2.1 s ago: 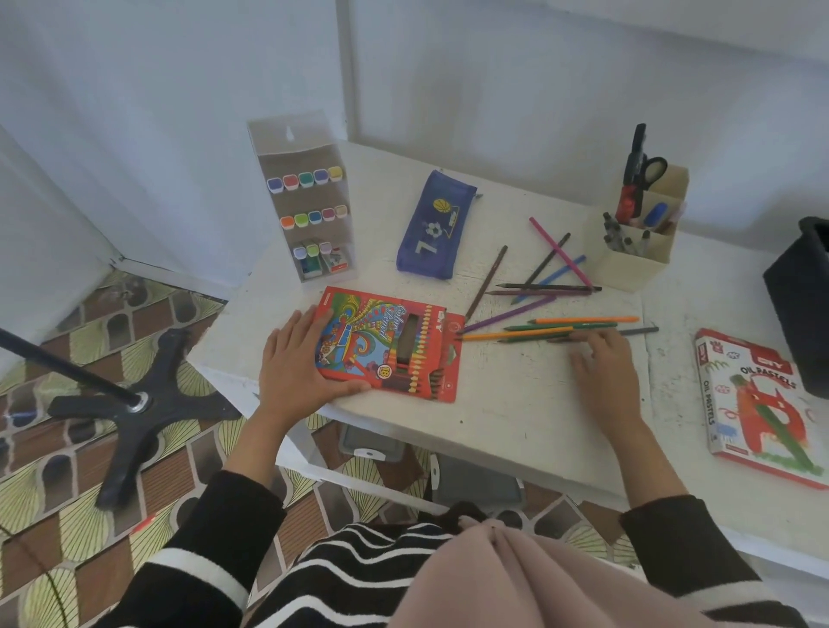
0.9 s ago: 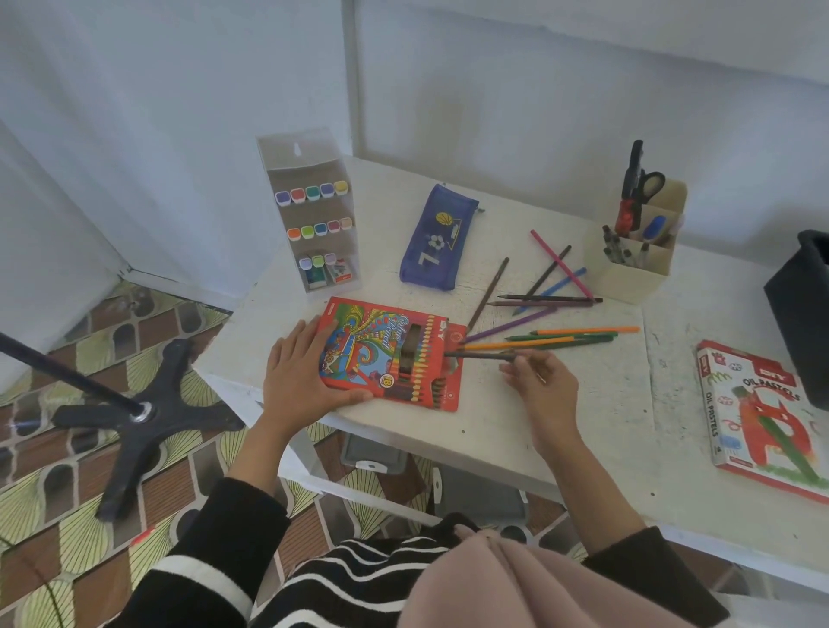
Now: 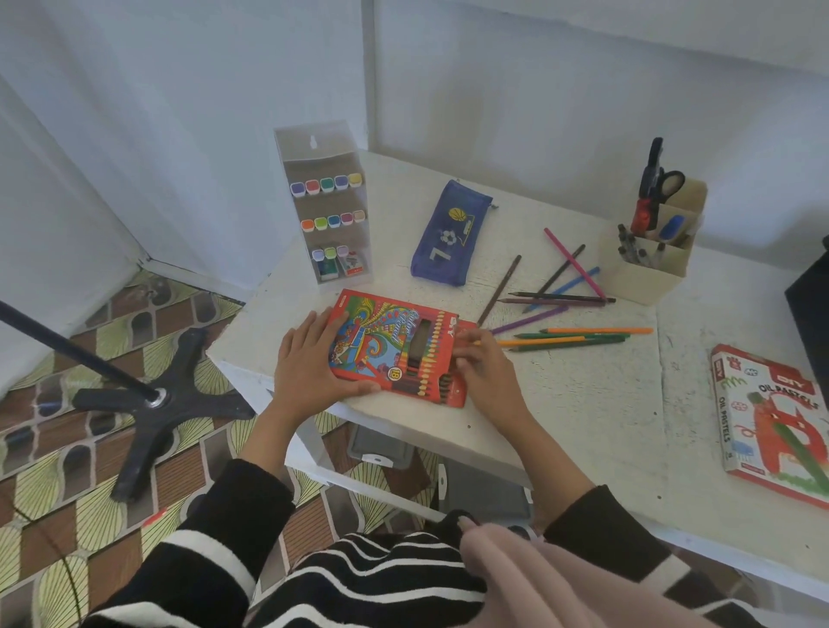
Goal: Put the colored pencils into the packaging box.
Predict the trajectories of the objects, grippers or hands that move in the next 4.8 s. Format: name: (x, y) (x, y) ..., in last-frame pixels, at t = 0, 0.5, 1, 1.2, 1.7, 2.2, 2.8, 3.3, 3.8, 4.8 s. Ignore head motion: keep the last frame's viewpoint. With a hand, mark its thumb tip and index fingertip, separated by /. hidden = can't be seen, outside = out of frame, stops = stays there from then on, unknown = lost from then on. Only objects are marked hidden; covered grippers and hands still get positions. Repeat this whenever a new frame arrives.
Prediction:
yellow colored pencil: (536, 342) (534, 342) (542, 301) (533, 326) (469, 362) hidden hidden hidden hidden hidden
dark green colored pencil: (573, 344) (573, 344) (573, 344) (573, 344) (573, 344) (573, 344) (570, 345) (517, 330) (467, 354) hidden
right hand: (461, 359)/(453, 348) (503, 349)/(499, 341) (568, 284)/(580, 273) (580, 318)/(588, 311) (475, 365)/(470, 354) (482, 357)/(477, 347) (533, 338)/(533, 331) (575, 311)/(581, 309) (477, 357)/(476, 352) (527, 343)/(527, 336)

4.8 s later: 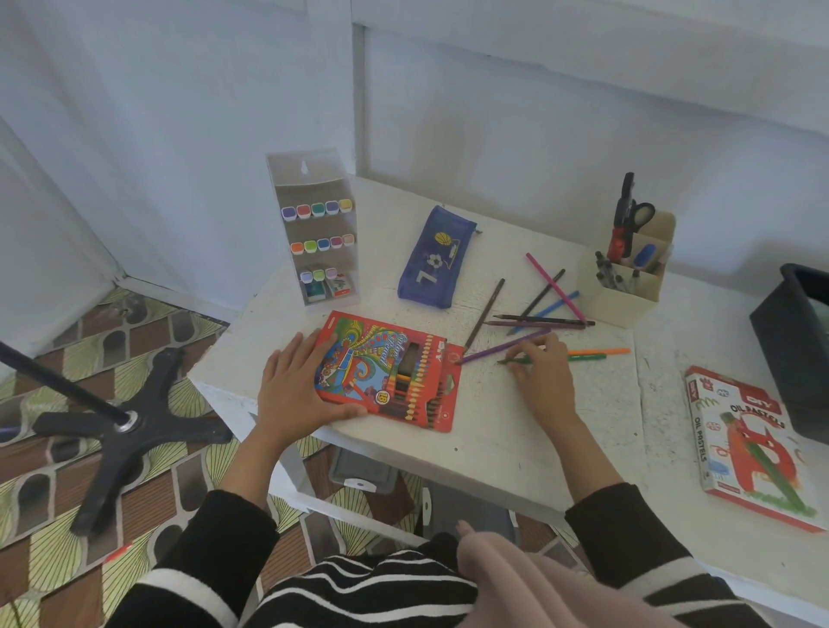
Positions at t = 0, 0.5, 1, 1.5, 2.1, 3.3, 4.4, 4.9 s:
green colored pencil: (554, 359) (532, 321) (503, 350) (496, 361) hidden hidden hidden hidden
orange colored pencil: (589, 352) (589, 352) (589, 352) (589, 352) (589, 352) (532, 365) hidden hidden
purple colored pencil: (503, 347) (503, 347) (503, 347) (503, 347) (503, 347) (503, 347) (503, 347) (533, 339)
right hand: (511, 365)/(511, 358) (522, 317)/(519, 295) (563, 335)/(563, 325) (545, 358)/(542, 353) (445, 375)/(446, 366) (566, 332)/(569, 328) (449, 374)/(439, 369) (473, 362)/(467, 357)

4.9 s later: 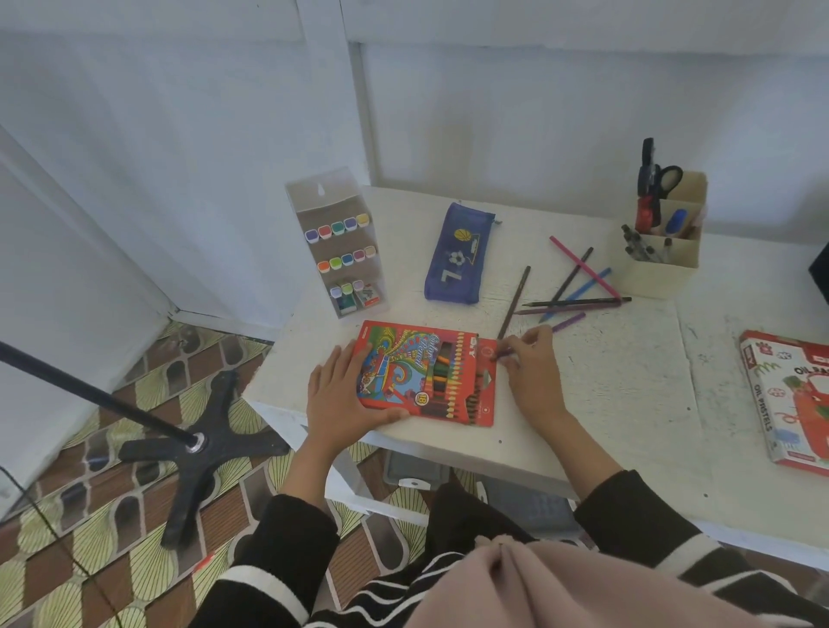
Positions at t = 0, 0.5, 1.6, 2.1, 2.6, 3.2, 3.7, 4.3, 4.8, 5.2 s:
purple colored pencil: (553, 329) (549, 329) (499, 354) hidden hidden hidden hidden hidden hidden hidden
brown colored pencil: (514, 303) (514, 303) (514, 303) (514, 303) (514, 303) (502, 301) (512, 313) (531, 362) hidden hidden
right hand: (507, 353)/(501, 349) (576, 314)/(578, 306) (543, 353)/(543, 348) (475, 358)/(475, 354) (478, 367)/(477, 358) (506, 337)/(508, 338) (545, 354)/(539, 339) (599, 368)/(574, 364) (490, 357)/(479, 346) (500, 360)/(485, 344)

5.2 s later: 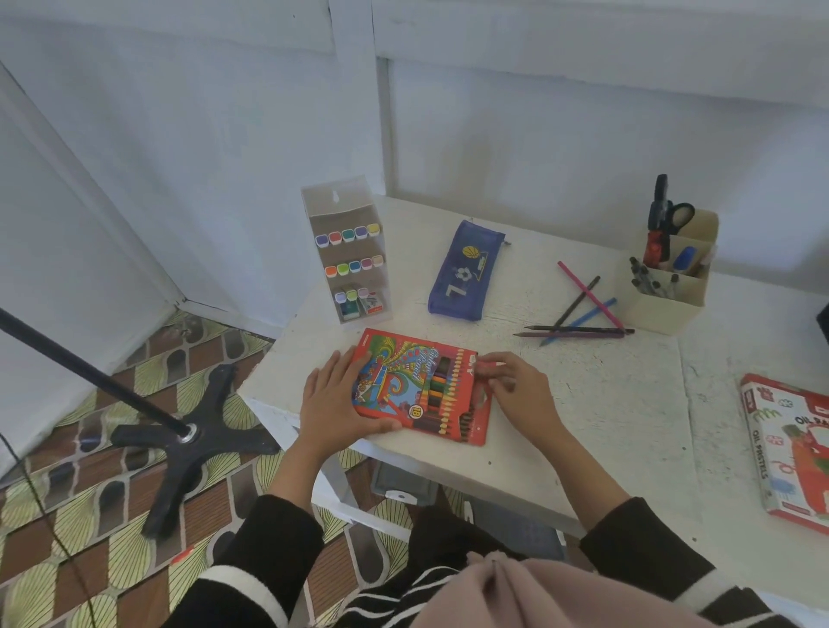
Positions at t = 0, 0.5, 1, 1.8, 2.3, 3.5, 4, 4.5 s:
dark red colored pencil: (569, 335) (572, 336) (573, 315) (577, 366) hidden hidden hidden hidden
black colored pencil: (579, 329) (579, 329) (579, 329) (579, 329) (579, 329) (580, 329) (580, 351) (570, 356)
left hand: (401, 416)/(367, 349) (440, 416)/(406, 348) (465, 389)/(405, 349) (456, 386)/(407, 352) (455, 387)/(406, 353) (461, 386)/(408, 351) (454, 386)/(407, 353) (453, 386)/(406, 353)
right hand: (497, 380)/(483, 362) (554, 347)/(550, 333) (563, 324)/(567, 315) (579, 371)/(568, 360) (525, 384)/(521, 374) (543, 322)/(539, 319) (620, 301)/(614, 301) (631, 344)/(629, 339)

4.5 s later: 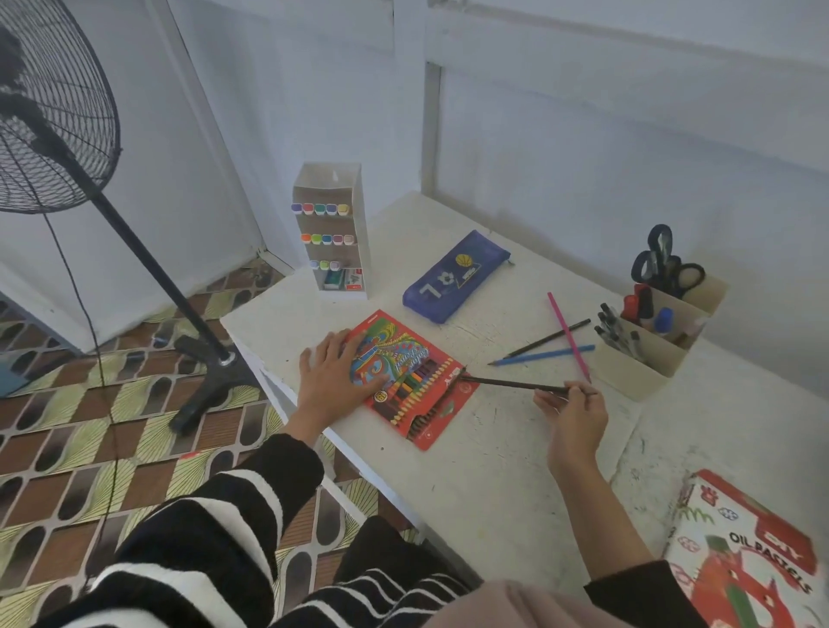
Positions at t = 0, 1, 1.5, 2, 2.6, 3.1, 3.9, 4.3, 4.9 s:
pink colored pencil: (569, 337) (569, 337) (571, 336) (494, 370) (515, 391) hidden hidden hidden hidden
right hand: (574, 391)/(568, 384) (498, 376)/(488, 362) (584, 373)/(586, 373) (543, 389)/(538, 378) (566, 405)/(559, 397) (454, 380)/(457, 373) (491, 372)/(490, 349) (496, 374)/(492, 374) (540, 346)/(534, 338)

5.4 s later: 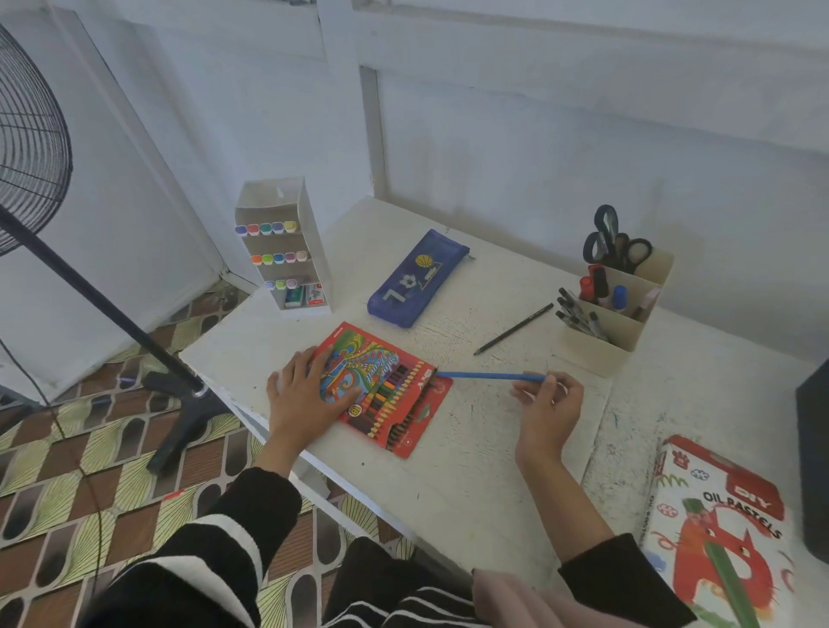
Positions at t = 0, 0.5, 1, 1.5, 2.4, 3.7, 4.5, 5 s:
blue colored pencil: (491, 375) (446, 381) hidden hidden hidden hidden hidden hidden
black colored pencil: (514, 329) (514, 329) (519, 325) (497, 327) (483, 393) (451, 395) hidden hidden
right hand: (554, 377)/(551, 373) (456, 389)/(454, 381) (479, 359)/(467, 350) (506, 360)/(504, 356) (535, 397)/(516, 392) (471, 401)/(470, 401) (430, 391)/(432, 386) (403, 414)/(427, 355)

